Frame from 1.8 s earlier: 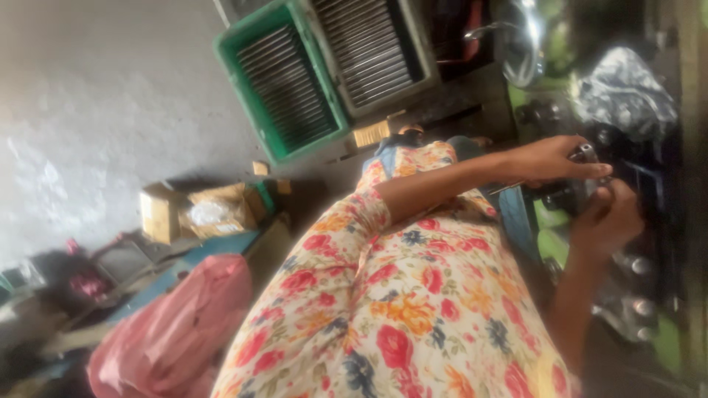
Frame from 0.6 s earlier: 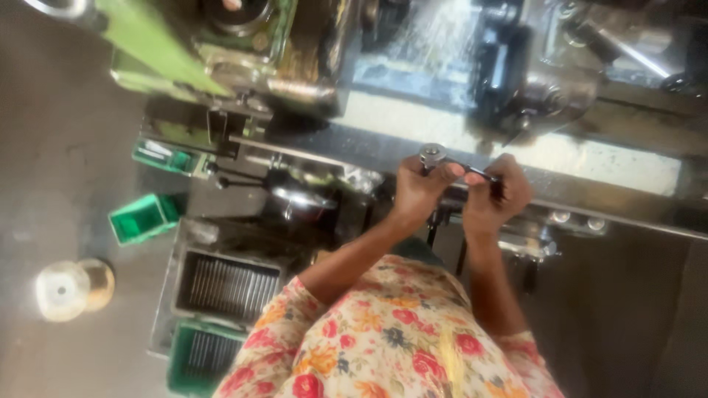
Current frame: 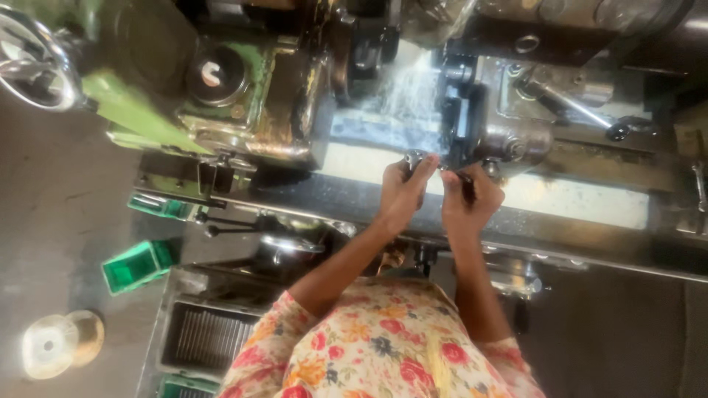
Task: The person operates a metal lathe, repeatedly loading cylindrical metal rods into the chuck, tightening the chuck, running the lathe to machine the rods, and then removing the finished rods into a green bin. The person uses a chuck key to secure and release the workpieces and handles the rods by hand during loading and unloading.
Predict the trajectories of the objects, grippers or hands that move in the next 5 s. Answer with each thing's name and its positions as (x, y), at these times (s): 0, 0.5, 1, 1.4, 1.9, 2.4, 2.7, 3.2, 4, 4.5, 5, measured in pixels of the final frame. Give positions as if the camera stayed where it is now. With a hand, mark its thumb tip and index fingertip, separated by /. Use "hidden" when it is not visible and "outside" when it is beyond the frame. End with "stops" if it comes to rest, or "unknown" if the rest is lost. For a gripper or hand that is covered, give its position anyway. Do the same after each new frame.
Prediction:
steel rod: (413, 167) (396, 174) (406, 135) (418, 116) (424, 96) (423, 87) (422, 101) (426, 99) (413, 88) (412, 83) (415, 75)
steel rod: hidden hidden (412, 68) (412, 68) (412, 68) (413, 69) (426, 109) (423, 87) (414, 78) stops
small metal key: (454, 174) (542, 150) hidden hidden hidden hidden hidden hidden hidden hidden hidden
chrome tailstock lever with black knob: (575, 108) (575, 108) (574, 104) (572, 105) (571, 105) (560, 115) (567, 114) (576, 102) stops
left hand: (433, 157)/(428, 182) (396, 136)/(410, 150) (384, 89)/(405, 105) (407, 66)/(412, 73) (418, 71)/(414, 58) (423, 77)/(416, 53) (410, 54)/(412, 52) (411, 66)/(410, 64) (393, 61)/(393, 65) (389, 52)/(388, 54) (406, 58)/(399, 57)
right hand: (446, 171)/(452, 172) (549, 151)/(553, 175) (582, 127)/(605, 129) (586, 131)/(606, 130) (580, 126)/(607, 132) (576, 139)/(592, 144) (582, 137)/(601, 141) (606, 127)/(611, 124) (602, 124)/(610, 127) (610, 125)/(613, 124) (596, 123)/(614, 125)

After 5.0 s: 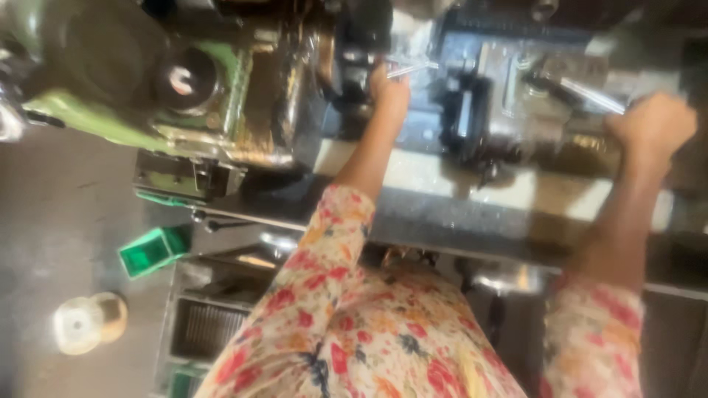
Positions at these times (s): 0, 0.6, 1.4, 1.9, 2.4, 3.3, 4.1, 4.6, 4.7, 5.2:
steel rod: (404, 72) (406, 69) (399, 70) (397, 84) (385, 102) (242, 301) (337, 321) (348, 326) stops
ring-shaped metal drive clamp: hidden hidden hidden hidden (345, 80) (229, 302) (323, 286) (323, 290) stops
chrome tailstock lever with black knob: (590, 95) (592, 97) (566, 110) (584, 107) hidden hidden hidden hidden hidden hidden
left hand: (398, 48)/(391, 46) (377, 48)/(380, 47) (376, 44)/(380, 44) (386, 52)/(375, 33) (363, 56)/(374, 52) (237, 305)/(245, 300) (330, 305)/(346, 286) (351, 321)/(348, 297) stops
right hand: (614, 117)/(634, 118) (616, 121)/(625, 122) (584, 138)/(595, 138) (626, 129)/(657, 121) (523, 293)/(521, 285) (436, 248)/(447, 247) (371, 331)/(364, 322) (371, 332)/(369, 333) stops

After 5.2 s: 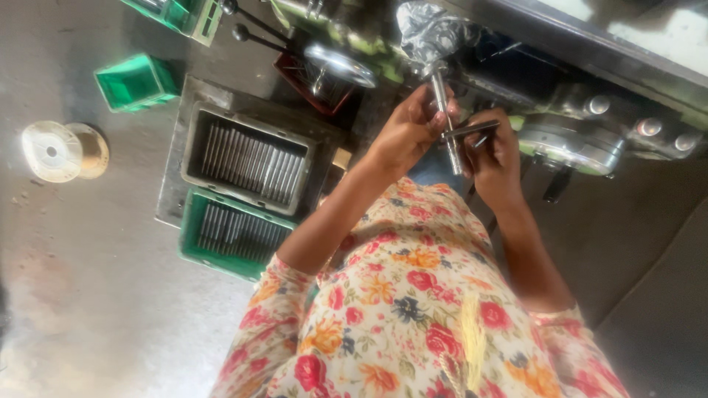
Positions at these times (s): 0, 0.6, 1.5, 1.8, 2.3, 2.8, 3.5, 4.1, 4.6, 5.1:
steel rod: (446, 124) (446, 127) (413, 112) (368, 128) (440, 125) (482, 129) (386, 123) (444, 138) (449, 134) (454, 135)
flat metal snap gauge: (470, 130) (469, 134) (435, 166) (525, 137) (454, 157) (470, 175) (504, 154) (474, 147) (481, 144) (483, 146)
ring-shaped metal drive clamp: (434, 70) (434, 74) (412, 82) (358, 75) (450, 92) (487, 114) (384, 71) (428, 82) (430, 75) (437, 77)
left hand: (444, 122)/(449, 92) (443, 131)/(448, 100) (380, 85)/(400, 99) (344, 82)/(368, 95) (435, 104)/(457, 93) (467, 126)/(483, 104) (380, 82)/(411, 83) (445, 138)/(451, 92) (449, 142)/(449, 99) (456, 141)/(456, 102)
right hand: (470, 133)/(473, 133) (470, 136)/(472, 136) (469, 164)/(459, 148) (533, 132)/(527, 122) (464, 150)/(466, 146) (471, 160)/(479, 162) (494, 154)/(497, 141) (477, 152)/(474, 149) (480, 151)/(481, 148) (480, 153)/(484, 149)

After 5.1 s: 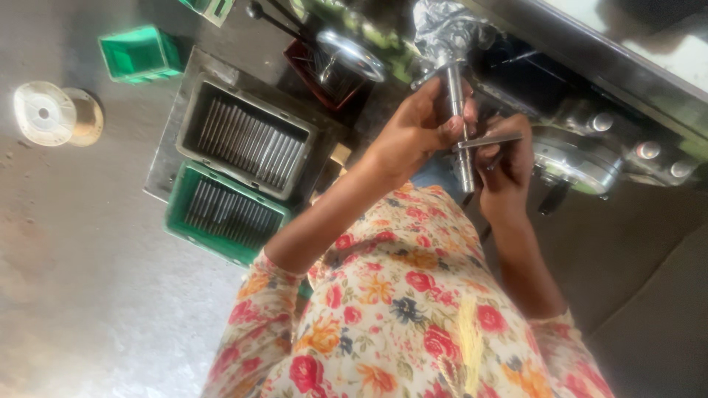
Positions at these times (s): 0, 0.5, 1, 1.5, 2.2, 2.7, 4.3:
steel rod: (460, 128) (459, 130) (405, 140) (277, 141) (236, 194) (259, 141) (304, 163)
flat metal snap gauge: (490, 143) (483, 145) (401, 185) (498, 170) hidden hidden hidden
ring-shaped metal drive clamp: (449, 64) (448, 68) (411, 104) hidden hidden (256, 140) hidden
left hand: (461, 135)/(466, 93) (463, 134)/(465, 99) (407, 108)/(413, 132) (295, 154)/(311, 149) (193, 147)/(217, 165) (277, 135)/(277, 152) (327, 165)/(320, 170)
right hand: (486, 148)/(490, 146) (478, 149)/(482, 147) (424, 193)/(411, 176) (483, 170)/(482, 157) (582, 119)/(578, 118) (581, 148)/(550, 141) (570, 144)/(571, 149)

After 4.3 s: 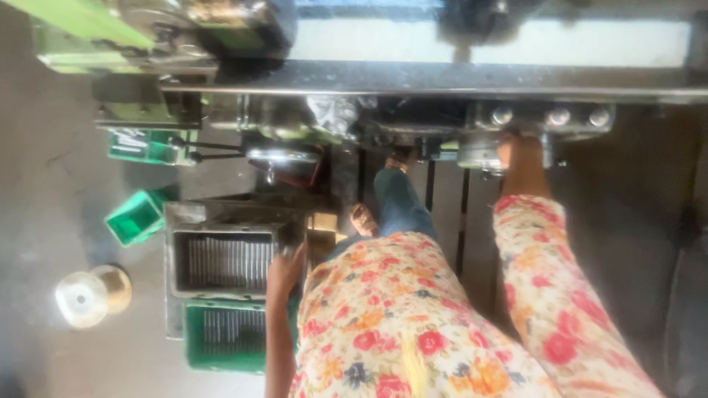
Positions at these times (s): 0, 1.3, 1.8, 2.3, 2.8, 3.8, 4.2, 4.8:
steel rod: (288, 254) (280, 219) (282, 223) (279, 224) (297, 213) (291, 215) (315, 198) (320, 200)
ring-shaped metal drive clamp: hidden (280, 217) (282, 220) (279, 221) (298, 211) (291, 213) (315, 196) (319, 198)
left hand: (307, 247)/(305, 253) (293, 215)/(296, 225) (298, 215)/(295, 228) (295, 217)/(295, 229) (312, 211)/(313, 220) (307, 201)/(307, 214) (326, 177)/(330, 197) (327, 182)/(332, 191)
right hand: (499, 138)/(504, 140) (525, 139)/(534, 146) (516, 147)/(526, 135) (526, 141)/(532, 144) (523, 149)/(528, 137) (518, 152)/(535, 135) (359, 176)/(355, 182) (334, 185)/(348, 193)

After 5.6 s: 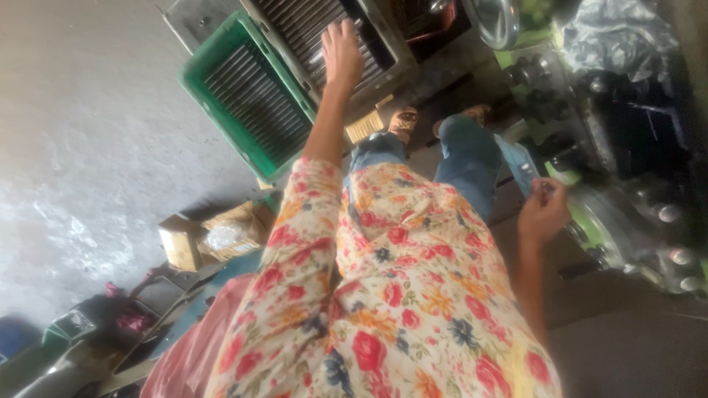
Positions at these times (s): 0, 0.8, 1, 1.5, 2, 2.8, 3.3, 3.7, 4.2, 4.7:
steel rod: hidden hidden (251, 95) (267, 101) (499, 114) (523, 163) (538, 116) (542, 116) (661, 108) outside
small metal key: (543, 192) (551, 207) (545, 200) (518, 205) (532, 130) (504, 161) (587, 143) (605, 137) outside outside
ring-shaped metal drive clamp: (537, 182) (539, 195) (530, 189) (507, 195) (524, 105) (525, 144) (601, 82) (601, 88) outside outside
left hand: (360, 35)/(354, 15) (256, 96)/(252, 67) (259, 97)/(246, 66) (272, 88)/(269, 81) (494, 107)/(517, 90) (520, 160)/(546, 152) (612, 101)/(605, 97) (612, 109)/(604, 104) outside outside
right hand: (535, 179)/(542, 181) (546, 203)/(550, 205) (538, 198)/(543, 198) (514, 202)/(520, 203) (542, 132)/(541, 130) (514, 159)/(496, 168) (580, 157)/(571, 153) (595, 143)/(616, 132) (690, 134)/outside outside

